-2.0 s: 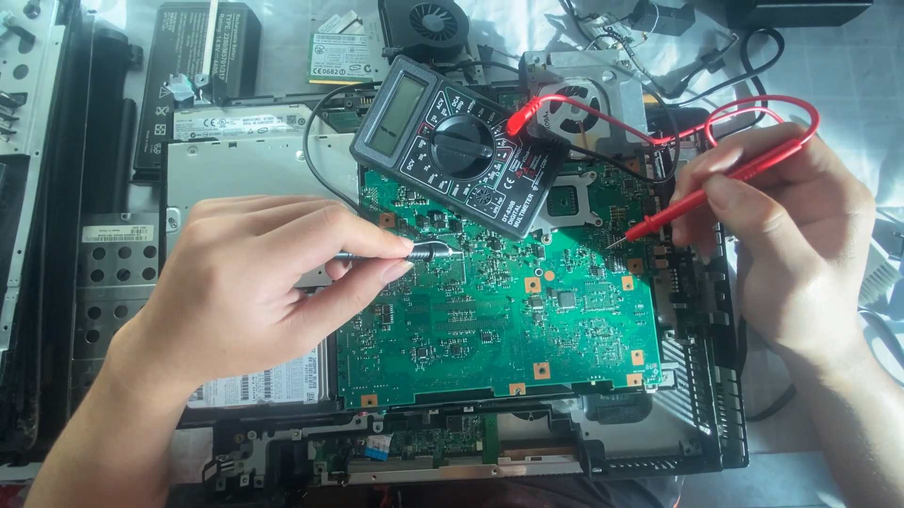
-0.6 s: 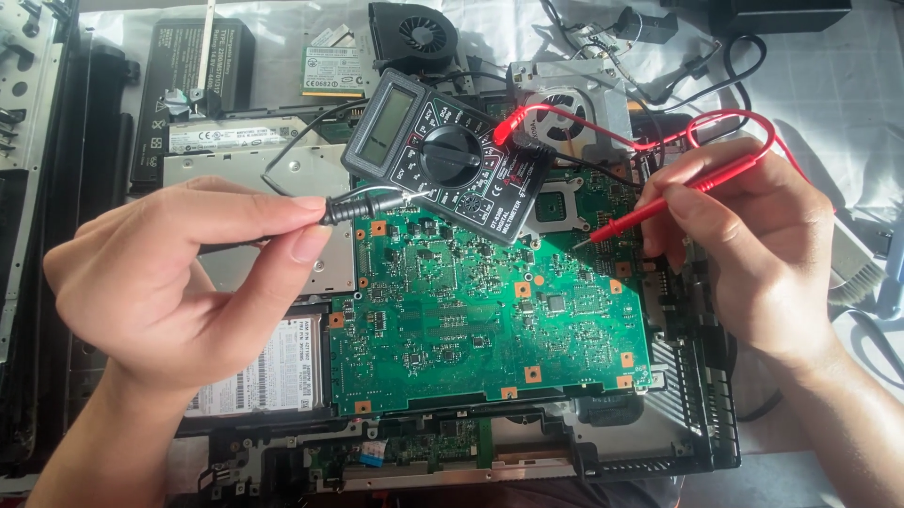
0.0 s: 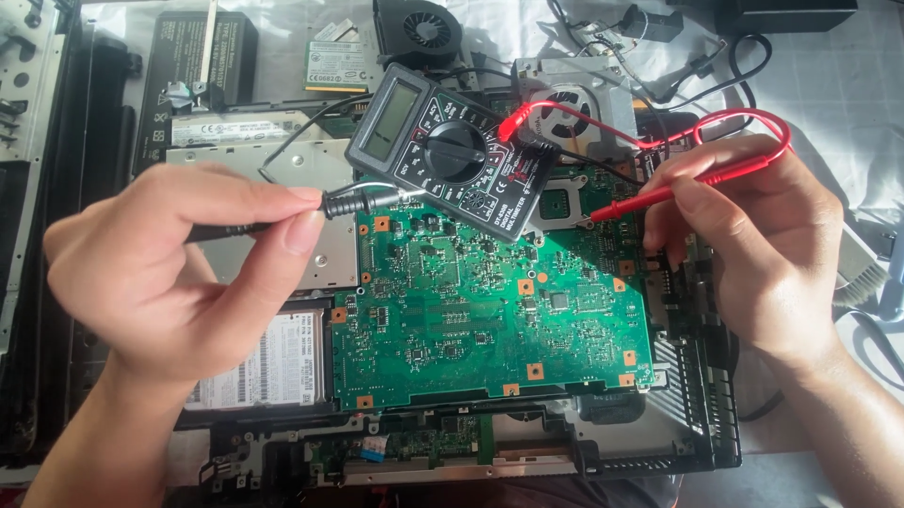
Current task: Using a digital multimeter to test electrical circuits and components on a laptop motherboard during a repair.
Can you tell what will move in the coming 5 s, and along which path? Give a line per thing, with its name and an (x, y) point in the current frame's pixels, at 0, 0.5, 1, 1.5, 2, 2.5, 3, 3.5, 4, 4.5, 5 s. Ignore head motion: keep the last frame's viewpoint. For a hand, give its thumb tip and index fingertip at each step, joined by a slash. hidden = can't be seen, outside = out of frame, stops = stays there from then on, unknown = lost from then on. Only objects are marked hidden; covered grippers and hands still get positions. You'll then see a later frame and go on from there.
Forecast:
black multimeter probe: (290, 216) (304, 265) (270, 254) (296, 279) (287, 272) stops
left hand: (296, 194)/(289, 197) (314, 239)/(300, 276) (281, 217)/(282, 223) (322, 252)/(313, 267) (315, 242)/(303, 263) (316, 241)/(306, 265) stops
right hand: (687, 184)/(679, 181) (688, 186)/(668, 186) (687, 188)/(662, 190) (682, 188)/(660, 190) (692, 179)/(668, 179) (691, 182)/(668, 178) (687, 181)/(665, 183) stops

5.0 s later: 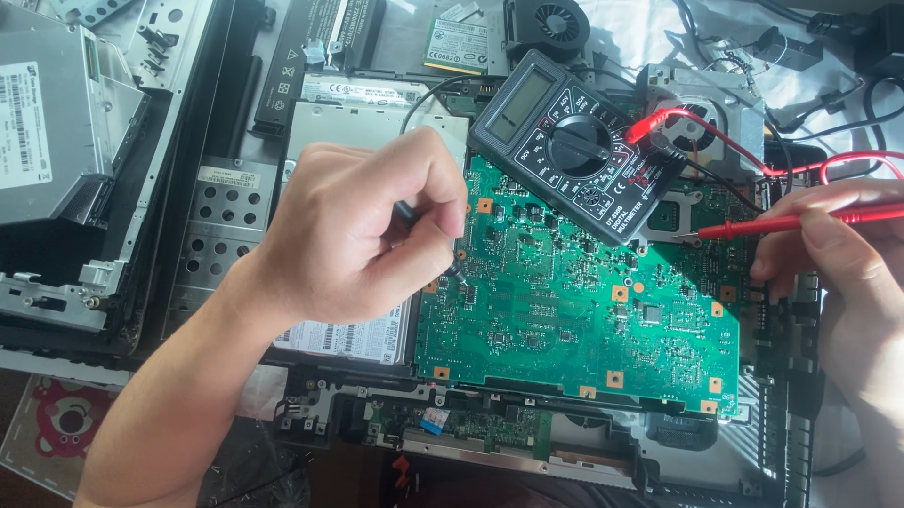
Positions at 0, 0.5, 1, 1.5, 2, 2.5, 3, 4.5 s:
black multimeter probe: (420, 229) (419, 229) (423, 230) (444, 213) (439, 218) (447, 224) (449, 224) (488, 196)
left hand: (444, 204)/(440, 230) (449, 205)/(440, 232) (451, 205)/(444, 235) (455, 184)/(454, 207) (460, 197)/(452, 222) (456, 198)/(455, 220) (456, 198)/(456, 224) (477, 190)/(487, 200)

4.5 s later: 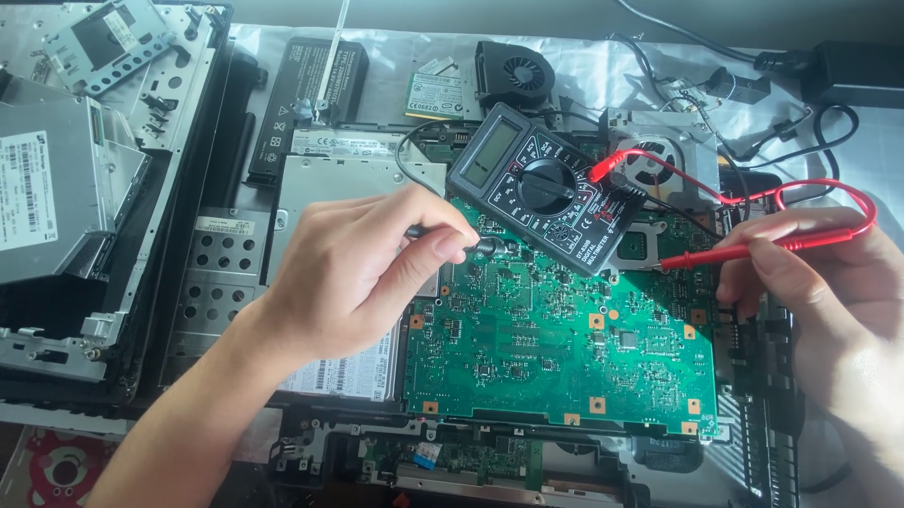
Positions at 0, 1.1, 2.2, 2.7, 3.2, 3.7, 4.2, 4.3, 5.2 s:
black multimeter probe: (459, 241) (455, 240) (425, 231) hidden hidden hidden hidden hidden hidden
left hand: (447, 238)/(460, 244) (451, 238)/(456, 246) (424, 213)/(430, 238) (454, 252)/(436, 278) (476, 266)/(454, 274) (477, 265)/(458, 271) (475, 264)/(457, 274) stops

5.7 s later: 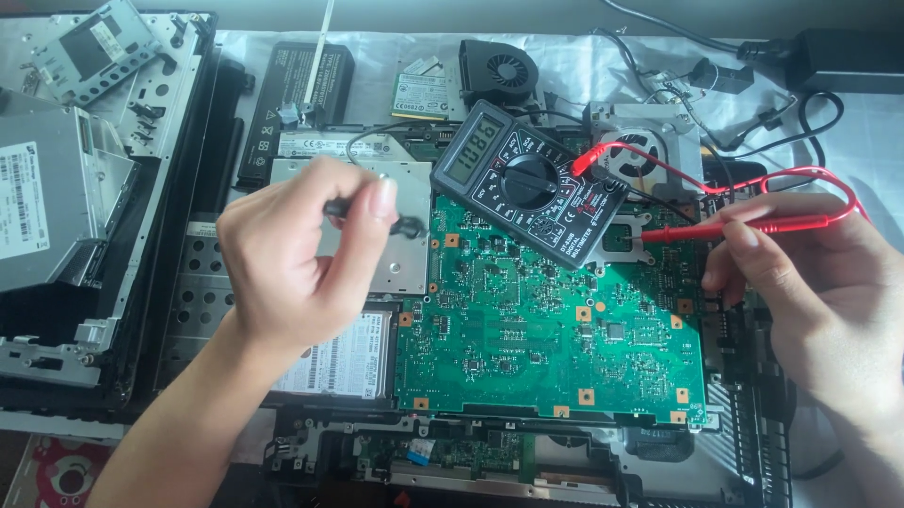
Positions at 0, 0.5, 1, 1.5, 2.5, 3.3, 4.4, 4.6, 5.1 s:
black multimeter probe: (370, 217) (349, 230) (352, 230) (351, 234) (369, 220) (367, 196) stops
red multimeter probe: (729, 229) (728, 228) (730, 229) (732, 229) (731, 230) (801, 206) (784, 199) stops
left hand: (378, 185)/(382, 221) (351, 167)/(336, 237) (358, 164)/(336, 237) (362, 167)/(330, 240) (380, 174)/(349, 228) (382, 157)/(375, 187) stops
right hand: (737, 226)/(727, 214) (739, 227)/(728, 216) (739, 225)/(726, 215) (738, 224)/(725, 217) (738, 224)/(727, 216) (819, 190)/(790, 191) (792, 193)/(783, 190) stops

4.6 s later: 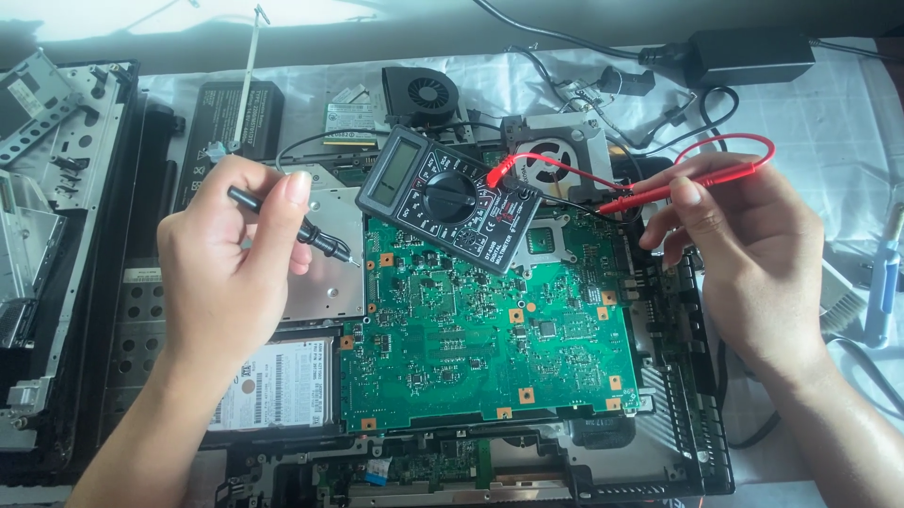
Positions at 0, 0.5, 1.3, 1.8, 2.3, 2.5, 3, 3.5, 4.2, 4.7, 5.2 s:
black multimeter probe: (291, 224) (287, 224) (282, 227) (331, 279) (349, 284) (339, 278) (306, 262) (283, 293) (279, 297) (293, 306) (296, 307)
red multimeter probe: (675, 189) (675, 189) (697, 189) (611, 262) (604, 267) (606, 268) (599, 280) stops
left hand: (294, 185)/(292, 213) (296, 189)/(293, 215) (296, 189)/(294, 211) (355, 278)/(357, 273) (373, 282)/(372, 273) (360, 271)/(361, 269) (328, 240)/(334, 249) (317, 240)/(308, 283) (328, 245)/(318, 277) (346, 260)/(344, 280) (351, 261)/(348, 282)
right hand: (680, 185)/(674, 182) (681, 186)/(672, 182) (713, 182)/(699, 179) (618, 276)/(615, 254) (613, 280)/(609, 258) (610, 278)/(604, 261) (606, 298)/(595, 271) (608, 297)/(601, 269) (607, 290)/(602, 266) stops

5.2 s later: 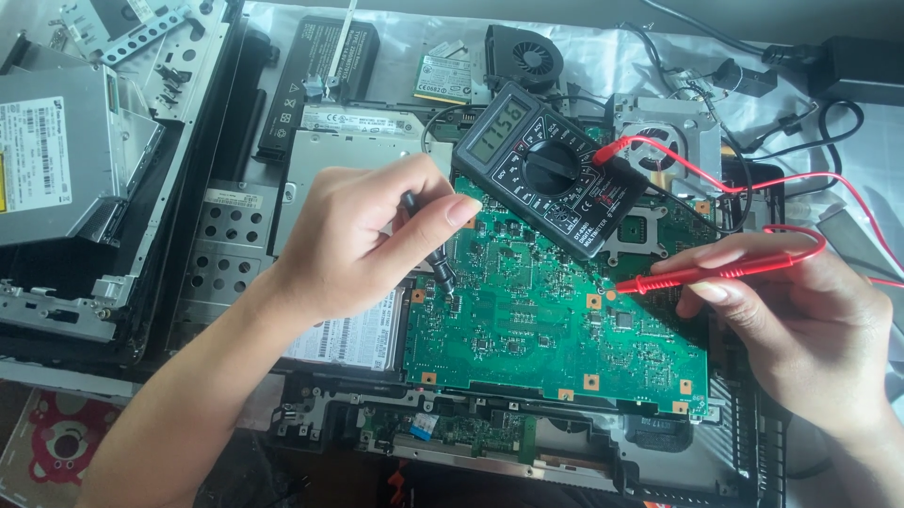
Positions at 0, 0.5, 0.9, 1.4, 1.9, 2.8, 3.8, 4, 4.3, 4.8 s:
black multimeter probe: (428, 244) (428, 244) (431, 246) (437, 242) (443, 281) stops
red multimeter probe: (701, 275) (701, 274) (700, 273) (698, 273) (722, 275) (709, 309) (708, 310) (697, 307) (695, 307) (705, 311)
black digital multimeter: (549, 168) (549, 168) (549, 168) (549, 168) (549, 168) (559, 201) (540, 191) (532, 186) (536, 188) (545, 184)
left hand: (463, 213)/(446, 235) (461, 216)/(444, 236) (462, 214)/(445, 234) (473, 208)/(457, 212) (483, 202)/(439, 166) (514, 166)/(529, 173) (535, 151)/(545, 189) (535, 185)/(542, 190) (542, 205)/(518, 191) (519, 150)/(542, 134)
right hand: (712, 291)/(704, 263) (706, 292)/(704, 263) (705, 291)/(702, 262) (706, 289)/(702, 263) (695, 294)/(679, 260) (660, 327)/(619, 259) (658, 323)/(617, 260) (648, 318)/(611, 260) (645, 318)/(609, 261) (657, 325)/(617, 261)

